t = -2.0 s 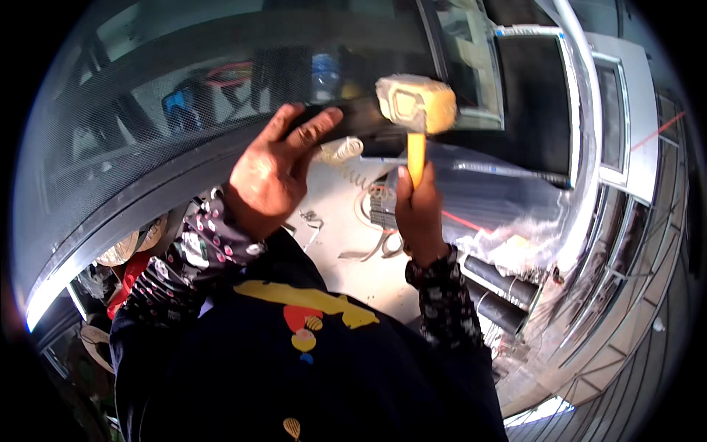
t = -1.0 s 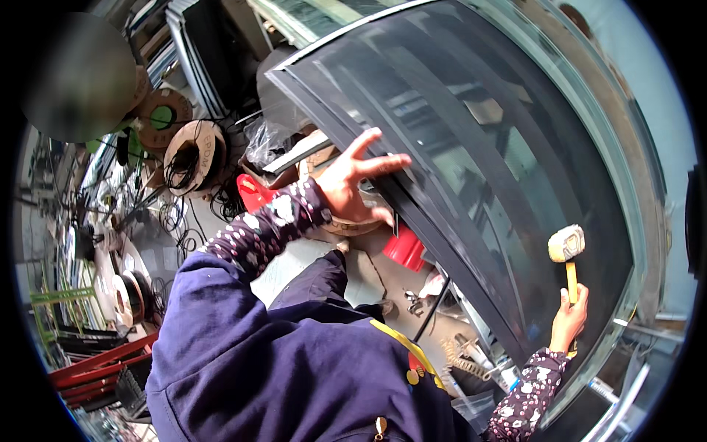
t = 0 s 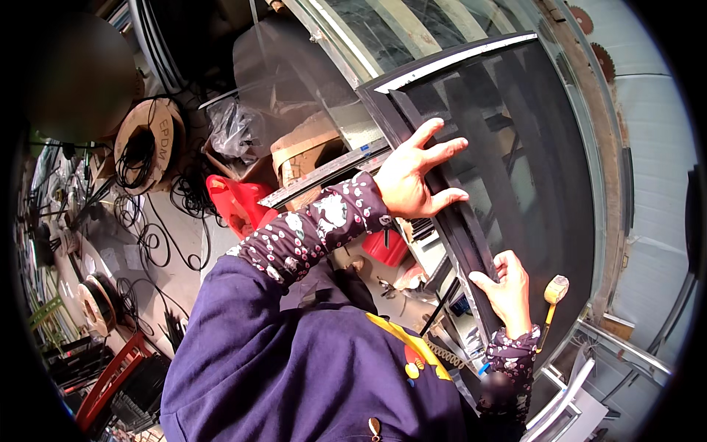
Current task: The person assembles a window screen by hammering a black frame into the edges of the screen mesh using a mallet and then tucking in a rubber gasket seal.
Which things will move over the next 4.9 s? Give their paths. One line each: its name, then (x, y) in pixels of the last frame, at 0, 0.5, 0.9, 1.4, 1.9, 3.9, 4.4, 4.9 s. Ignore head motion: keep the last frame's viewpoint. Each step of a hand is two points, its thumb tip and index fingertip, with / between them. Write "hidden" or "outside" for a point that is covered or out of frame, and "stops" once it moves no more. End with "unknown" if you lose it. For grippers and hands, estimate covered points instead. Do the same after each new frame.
yellow rubber mallet: (551, 307) (551, 307) (551, 307) (551, 307) (551, 307) (551, 307) (551, 307) (580, 292)
long black frame strip: (458, 219) (464, 221) (466, 222) (463, 224) (454, 207) (483, 270) (489, 280) (519, 269)
left hand: (458, 196)/(467, 143) (462, 202)/(463, 148) (463, 204)/(465, 150) (454, 196)/(466, 147) (411, 185)/(440, 131) (411, 180)/(429, 132) (419, 207)/(427, 150) (472, 238)/(491, 196)
right hand: (476, 273)/(498, 265) (473, 271)/(502, 268) (473, 270)/(503, 265) (474, 270)/(497, 261) (464, 259)/(485, 232) unknown

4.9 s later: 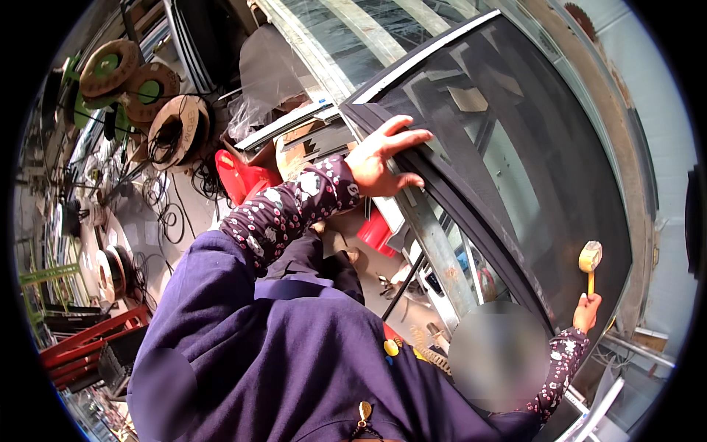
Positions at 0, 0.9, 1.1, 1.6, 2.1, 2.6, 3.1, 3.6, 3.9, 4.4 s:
yellow rubber mallet: (591, 276) (559, 241) (461, 208) (378, 119) (328, 98) (327, 110) (380, 168) (399, 192) (416, 227) (440, 267)
long black frame strip: (464, 210) (463, 231) (465, 238) (470, 234) (466, 232) (467, 230) (479, 267) stops
left hand: (419, 190)/(428, 141) (447, 232)/(463, 202) (452, 239)/(470, 208) (455, 245)/(473, 210) (462, 249)/(476, 209) (459, 246)/(476, 206) (371, 190)/(383, 179) (385, 172)/(400, 162) (380, 171)/(398, 153) (396, 223)/(416, 208)
right hand: (579, 287)/(587, 285) (568, 286)/(577, 285) (474, 300)/(483, 293) (404, 263)/(457, 239) (404, 254)/(470, 227) (416, 254)/(482, 234) (394, 263)/(426, 229) (387, 270)/(420, 242) (385, 290)/(421, 270) (390, 313)/(430, 303)

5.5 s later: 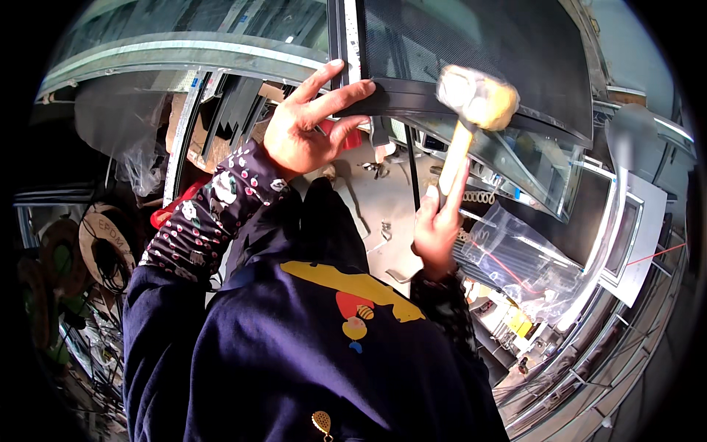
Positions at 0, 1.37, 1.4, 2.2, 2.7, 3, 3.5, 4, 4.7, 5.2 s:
yellow rubber mallet: (465, 130) (487, 134) (485, 133) (616, 227) (612, 214) (460, 140) (482, 144) (484, 148) (504, 146) (637, 211)
left hand: (353, 115)/(370, 88) (390, 122)/(413, 91) (399, 124)/(422, 93) (389, 134)/(410, 103) (394, 132)/(413, 105) (397, 133)/(413, 110) (412, 129)/(430, 104) (434, 130)/(453, 107) (388, 135)/(409, 105) (451, 133)/(475, 111)
right hand: (459, 199)/(480, 165) (465, 189)/(490, 161) (462, 189)/(487, 160) (503, 226)/(530, 193) (517, 223)/(551, 193) (445, 207)/(466, 173) (460, 205)/(488, 177) (479, 206)/(493, 180) (499, 204)/(517, 185) (566, 216)/(563, 206)

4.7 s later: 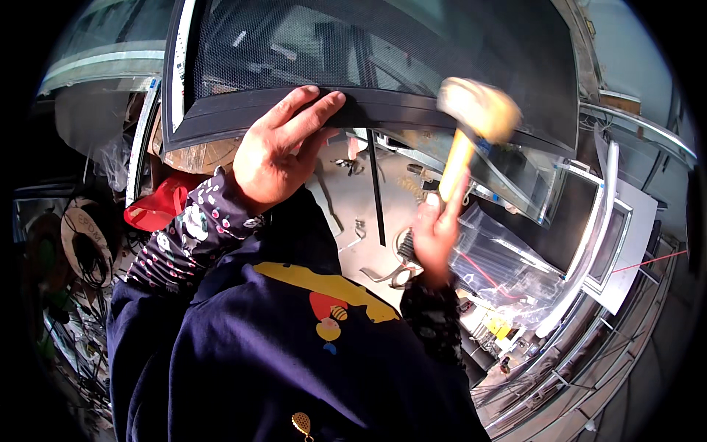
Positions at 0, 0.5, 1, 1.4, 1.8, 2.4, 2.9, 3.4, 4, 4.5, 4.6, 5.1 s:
yellow rubber mallet: (466, 139) (627, 220) (577, 148) (481, 142) (437, 158) (453, 157) (469, 167) (480, 164) (478, 168) (473, 172) (435, 166) (460, 171)
left hand: (320, 130)/(338, 95) (400, 124)/(426, 99) (409, 117)/(437, 97) (407, 120)/(432, 101) (339, 137)/(367, 111) (386, 141)/(413, 122) (386, 143)/(407, 122) (376, 140)/(406, 121) (387, 145)/(417, 123) (374, 148)/(386, 118) (374, 149)/(388, 120) (375, 150)/(389, 125)
right hand: (458, 204)/(481, 184) (538, 221)/(536, 209) (527, 203)/(557, 177) (457, 196)/(482, 165) (418, 216)/(439, 183) (420, 216)/(444, 186) (435, 217)/(462, 190) (457, 221)/(477, 196) (448, 216)/(474, 191) (439, 239)/(464, 210) (405, 228)/(432, 199) (445, 234)/(462, 210)

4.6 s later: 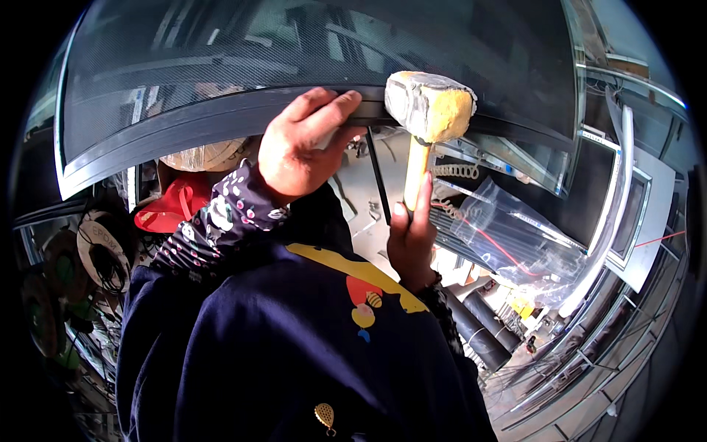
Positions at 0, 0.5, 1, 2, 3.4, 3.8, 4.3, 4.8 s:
yellow rubber mallet: (423, 139) (452, 142) (640, 283) (581, 168) (574, 145) stops
long black frame strip: (293, 108) (293, 108) (293, 108) (293, 108) (420, 119) (433, 126) (438, 129) (439, 129)
left hand: (353, 128)/(359, 95) (354, 129)/(361, 100) (389, 124)/(411, 102) (402, 115)/(438, 82) (505, 140)/(509, 137) (521, 133)/(513, 136) (509, 146)/(510, 140) (504, 147)/(508, 142)
right hand: (402, 210)/(429, 177) (447, 214)/(465, 187) (592, 277)/(626, 269) (561, 193)/(575, 187) (507, 159)/(524, 142) stops

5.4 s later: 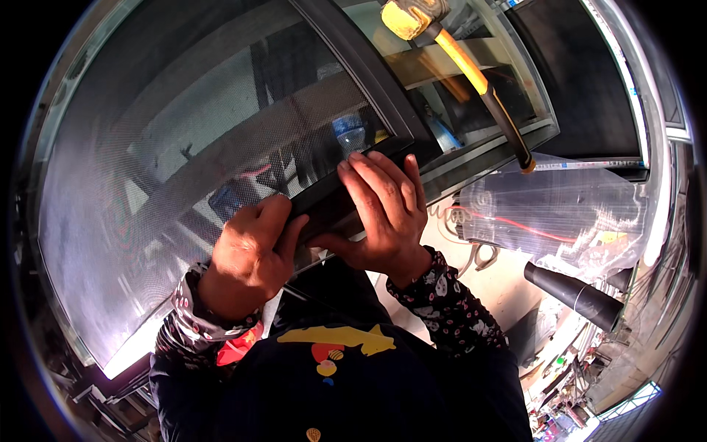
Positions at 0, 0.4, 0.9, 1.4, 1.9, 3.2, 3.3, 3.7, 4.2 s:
yellow rubber mallet: (453, 49) (453, 49) (457, 46) (621, 195) (594, 182) (381, 231) (388, 227) (414, 237) (418, 248)
long black frame strip: (296, 206) (254, 236) (254, 236) (254, 236) (254, 236) (226, 274) (223, 277) hidden hidden
framed mesh window screen: (190, 133) (190, 133) (190, 133) (190, 133) (190, 133) (175, 232) (170, 238) (200, 214) (230, 218)
left hand: (299, 218)/(284, 219) (316, 227)/(319, 185) (323, 235)/(319, 193) (326, 235)/(323, 199) (338, 236)/(333, 195) (279, 268)/(266, 244) (265, 279)/(247, 254) (280, 287)/(278, 276) (290, 264)/(282, 250)
right hand: (309, 240)/(346, 164) (324, 221)/(343, 159) (472, 103)/(477, 86) (517, 228)/(527, 212) (490, 229)/(503, 215) (380, 266)/(397, 254) (383, 264)/(402, 252) (404, 268)/(415, 259) (401, 274)/(416, 259)

